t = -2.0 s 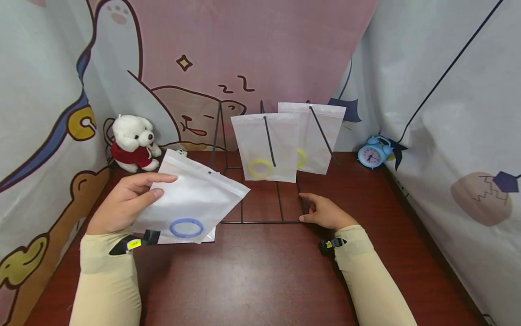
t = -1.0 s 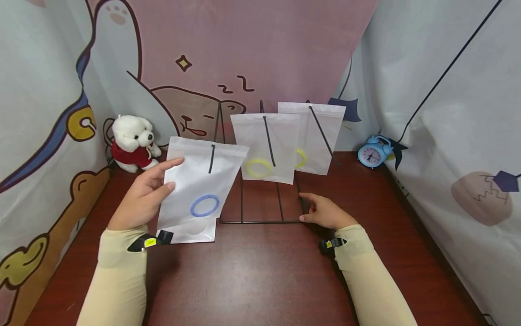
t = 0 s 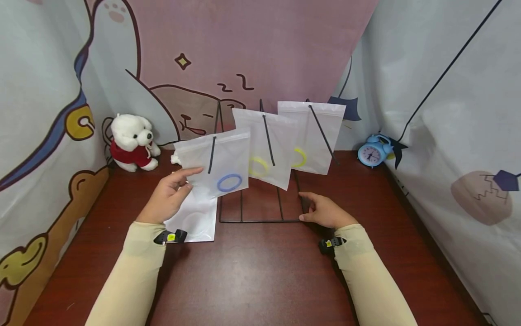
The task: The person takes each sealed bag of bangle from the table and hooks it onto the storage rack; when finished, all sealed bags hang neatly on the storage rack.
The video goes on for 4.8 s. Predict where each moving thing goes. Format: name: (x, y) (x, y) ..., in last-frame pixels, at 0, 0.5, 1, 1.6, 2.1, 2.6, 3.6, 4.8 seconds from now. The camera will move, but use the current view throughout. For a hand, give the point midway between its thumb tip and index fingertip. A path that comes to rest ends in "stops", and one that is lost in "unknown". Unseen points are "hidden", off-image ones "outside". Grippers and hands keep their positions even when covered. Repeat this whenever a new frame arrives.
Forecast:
sealed bag with blue bangle: (215, 165) (215, 166) (215, 164) (214, 157) (214, 146) (214, 139) stops
left hand: (202, 177) (207, 189) (207, 186) (205, 181) (202, 178) (196, 178) (172, 199) (179, 204)

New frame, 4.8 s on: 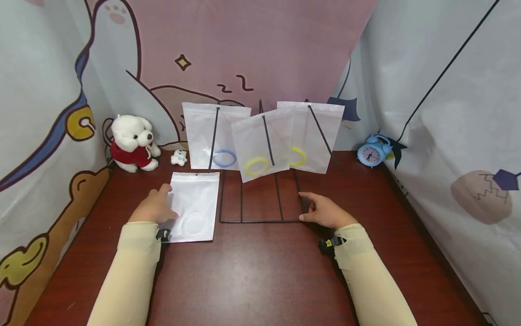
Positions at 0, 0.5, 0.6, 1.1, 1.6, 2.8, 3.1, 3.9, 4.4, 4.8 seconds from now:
sealed bag with white bangle: (191, 206) (191, 206) (191, 205) (183, 201) (175, 190) (147, 169) (144, 166) (160, 176) (168, 188) (178, 193)
left hand: (179, 204) (181, 205) (181, 203) (173, 198) (165, 185) (134, 168) (130, 168) (144, 172) (156, 180) (166, 185)

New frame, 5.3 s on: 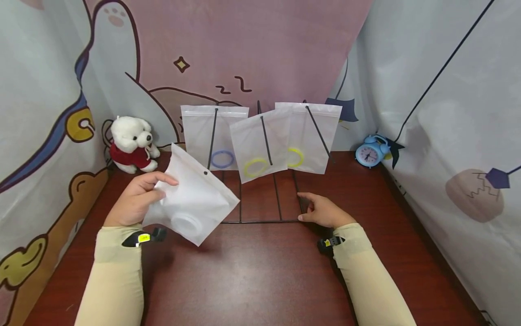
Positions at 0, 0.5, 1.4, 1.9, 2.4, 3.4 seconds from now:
sealed bag with white bangle: (190, 196) (194, 193) (200, 179) (205, 173) (212, 167) (214, 167)
left hand: (176, 188) (178, 185) (183, 177) (188, 174) (196, 176) (209, 191)

